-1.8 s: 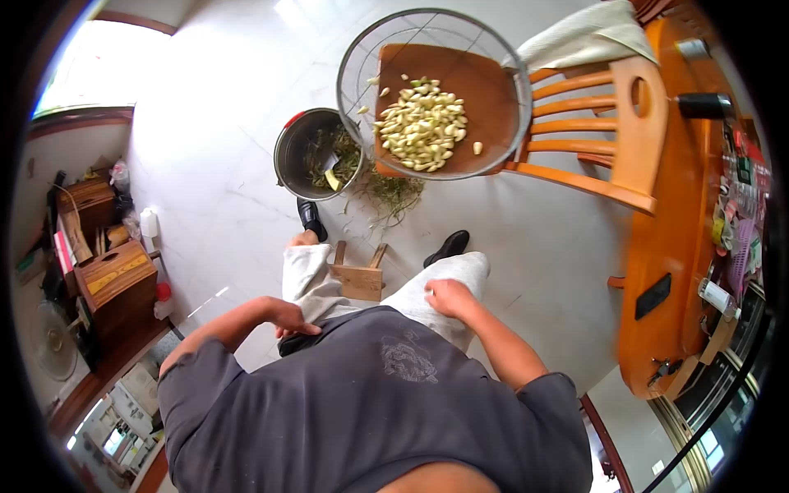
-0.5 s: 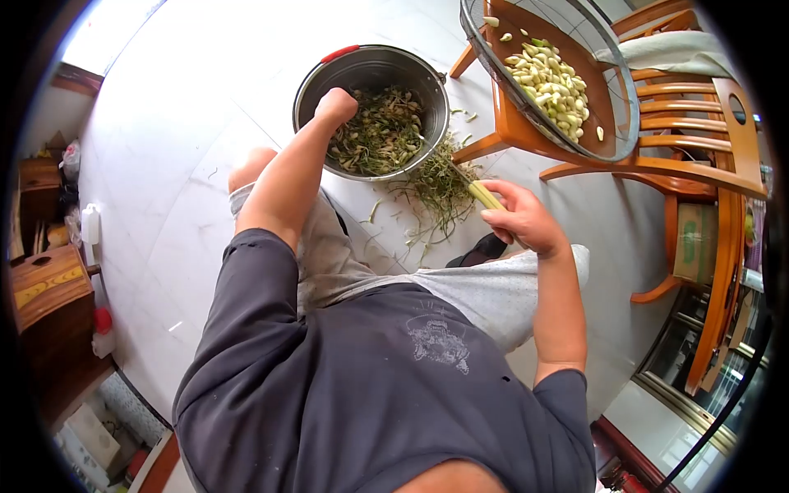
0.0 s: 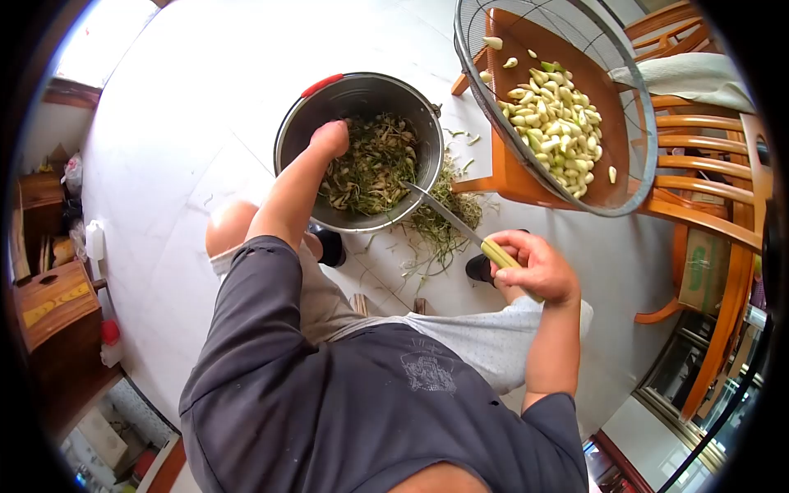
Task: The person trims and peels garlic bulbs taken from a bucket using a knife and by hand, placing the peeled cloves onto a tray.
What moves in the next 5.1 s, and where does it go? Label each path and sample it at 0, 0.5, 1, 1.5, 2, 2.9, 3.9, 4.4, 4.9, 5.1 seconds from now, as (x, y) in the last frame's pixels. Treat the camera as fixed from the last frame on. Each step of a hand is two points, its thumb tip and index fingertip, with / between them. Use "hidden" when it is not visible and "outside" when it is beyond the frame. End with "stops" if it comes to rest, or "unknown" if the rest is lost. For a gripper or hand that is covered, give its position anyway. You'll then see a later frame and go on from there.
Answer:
knife with yellow handle: (466, 230) (473, 207) (470, 229) (457, 256) (453, 249) (492, 223) (465, 237) (477, 242) (471, 253) (476, 256)
small garlic bulb with stem: hidden hidden (415, 197) hidden hidden (438, 213) (436, 217) (442, 212) (528, 166) hidden
left hand: (340, 138)/(339, 137) (338, 135)/(336, 134) (419, 200)/(413, 199) (444, 227)/(446, 225) (443, 223)/(446, 226) (443, 215)/(448, 205) (442, 218)/(440, 216) (442, 214)/(441, 211) (523, 163)/(521, 158) (580, 154)/(577, 149)
right hand: (500, 277)/(486, 246) (501, 265)/(491, 234) (479, 266)/(487, 249) (478, 283)/(484, 262) (476, 274)/(482, 255) (495, 257)/(500, 243) (477, 267)/(480, 253) (483, 271)/(486, 266) (478, 273)/(482, 266) (480, 277)/(484, 271)

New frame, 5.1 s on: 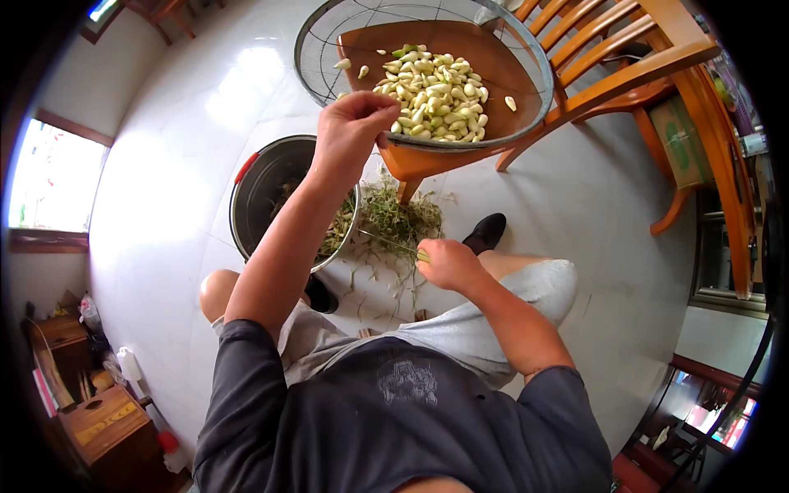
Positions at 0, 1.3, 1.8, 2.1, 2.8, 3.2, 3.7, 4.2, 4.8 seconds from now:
knife with yellow handle: (397, 245) (410, 218) (404, 233) (403, 234) (386, 217) (359, 245) (358, 240) (377, 229) (389, 214)
small garlic bulb with stem: hidden hidden hidden hidden (321, 220) (359, 229) (361, 232) (362, 234) (343, 222)
left hand: (395, 108)/(396, 106) (302, 212)/(305, 214) (298, 228)/(294, 226) (297, 225)/(295, 224) (321, 220)/(323, 220) (357, 239)/(357, 230) (356, 238)/(356, 230) (359, 238)/(360, 236) (348, 223)/(340, 219)
right hand: (422, 263)/(426, 257) (426, 239)/(435, 229) (412, 245)/(422, 233) (411, 247)/(420, 236) (420, 248)/(419, 231) (406, 261)/(396, 246) (403, 258)/(395, 242) (414, 250)/(412, 241) (416, 246)/(417, 235)

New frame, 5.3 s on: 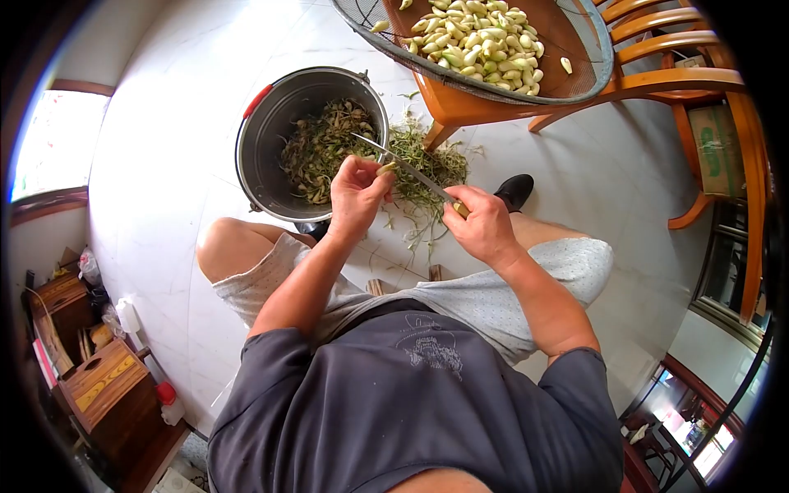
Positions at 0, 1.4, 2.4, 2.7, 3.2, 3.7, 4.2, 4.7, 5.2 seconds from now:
knife with yellow handle: (417, 174) (458, 178) (442, 173) (442, 170) (440, 167) (412, 165) (389, 179) (392, 180) (407, 181)
small garlic bulb with stem: hidden hidden (314, 161) (316, 144) (321, 136) (358, 154) hidden hidden hidden
left hand: (391, 172)/(379, 170) (317, 151)/(313, 158) (318, 159)/(312, 155) (317, 144)/(314, 139) (318, 135)/(319, 127) (359, 158)/(357, 151) (371, 164)/(375, 163) (374, 168)/(376, 165) (389, 177)/(387, 168)
right hand: (449, 208)/(447, 194) (483, 208)/(487, 198) (471, 201)/(474, 189) (472, 201)/(473, 188) (469, 201)/(472, 186) (448, 199)/(446, 183) (441, 203)/(433, 187) (444, 204)/(434, 184) (455, 207)/(449, 190)

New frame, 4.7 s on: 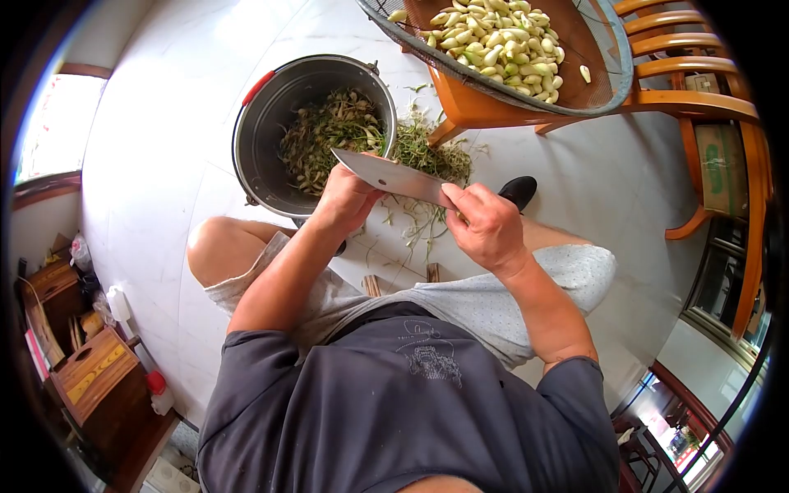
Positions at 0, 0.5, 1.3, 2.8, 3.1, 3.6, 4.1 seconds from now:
knife with yellow handle: (403, 181) (417, 184) (452, 163) (410, 181) (434, 167) (447, 158) (447, 153)
small garlic bulb with stem: hidden hidden (393, 156) hidden (407, 167) (394, 152) (385, 146)
left hand: (383, 167)/(384, 164) (399, 177)/(397, 167) (387, 158)/(394, 148) (394, 168)/(394, 158) (399, 170)/(404, 160) (392, 156)/(393, 146) (386, 148)/(382, 138)
right hand: (456, 210)/(448, 189) (466, 213)/(462, 196) (478, 201)/(478, 188) (461, 214)/(455, 189) (469, 203)/(467, 187) (471, 196)/(471, 183) (471, 196)/(471, 183)

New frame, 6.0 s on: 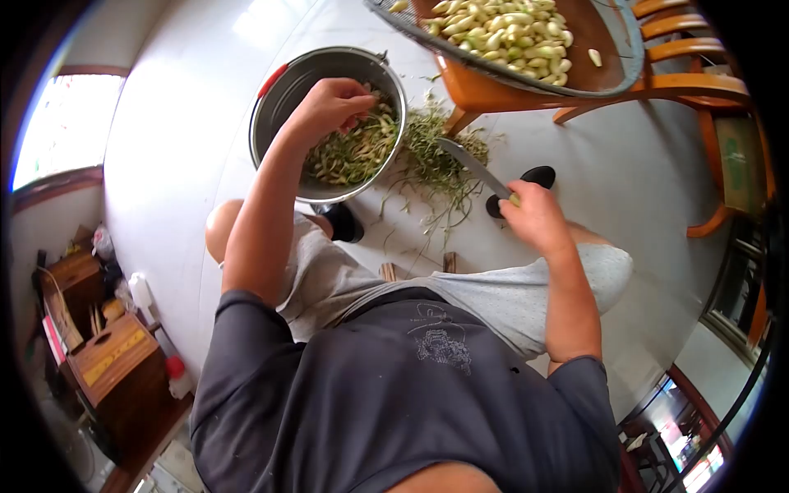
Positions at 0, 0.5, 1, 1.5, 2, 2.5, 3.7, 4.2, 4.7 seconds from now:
knife with yellow handle: (481, 171) (465, 176) (464, 175) (466, 169) (460, 158) (434, 169) (460, 151) (445, 160) (434, 167)
small garlic bulb with stem: hidden hidden hidden (345, 138) (400, 153) hidden (412, 147) (427, 155) hidden
left hand: (372, 99)/(370, 104) (330, 163)/(331, 160) (330, 161)/(328, 161) (343, 124)/(338, 131) (405, 156)/(411, 147) (414, 161)/(414, 160) (408, 145)/(409, 141) (416, 150)/(418, 152) (420, 156)/(420, 151)
right hand: (504, 202)/(509, 189) (491, 199)/(492, 189) (489, 199)/(491, 188) (494, 199)/(496, 186) (491, 198)/(492, 180) (479, 201)/(476, 187) (486, 192)/(486, 177) (477, 197)/(474, 182) (477, 203)/(474, 185)

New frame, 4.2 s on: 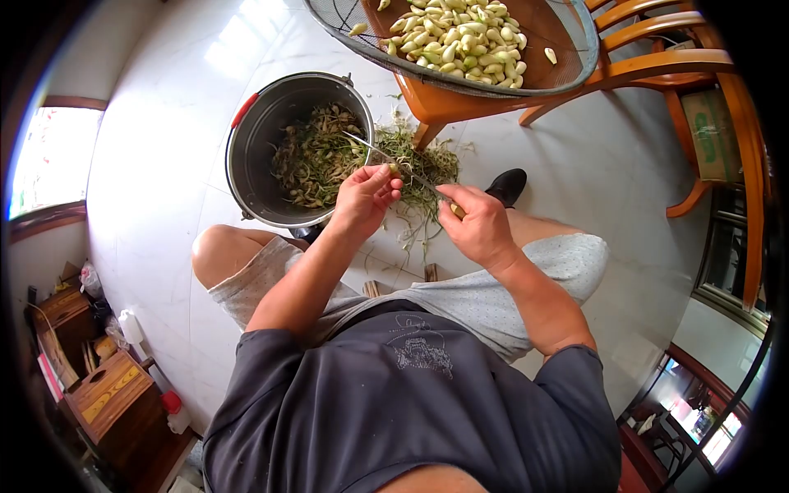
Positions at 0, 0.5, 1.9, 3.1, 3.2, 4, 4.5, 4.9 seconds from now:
knife with yellow handle: (411, 173) (401, 181) (440, 182) (431, 188) (434, 187) (410, 179) (456, 181) (441, 161)
small garlic bulb with stem: hidden hidden hidden (301, 155) (307, 157) (388, 174) (399, 177) (388, 163)
left hand: (383, 166)/(386, 169) (387, 172)/(387, 167) (415, 26)/(418, 32) (293, 144)/(295, 149) (299, 147)/(300, 152) (384, 169)/(388, 171) (390, 173)/(400, 174) (382, 166)/(388, 163)
right hand: (444, 204)/(440, 190) (444, 210)/(440, 193) (469, 208)/(467, 197) (462, 211)/(461, 198) (464, 210)/(463, 197) (452, 209)/(448, 194) (482, 208)/(480, 199) (470, 196)/(469, 183)

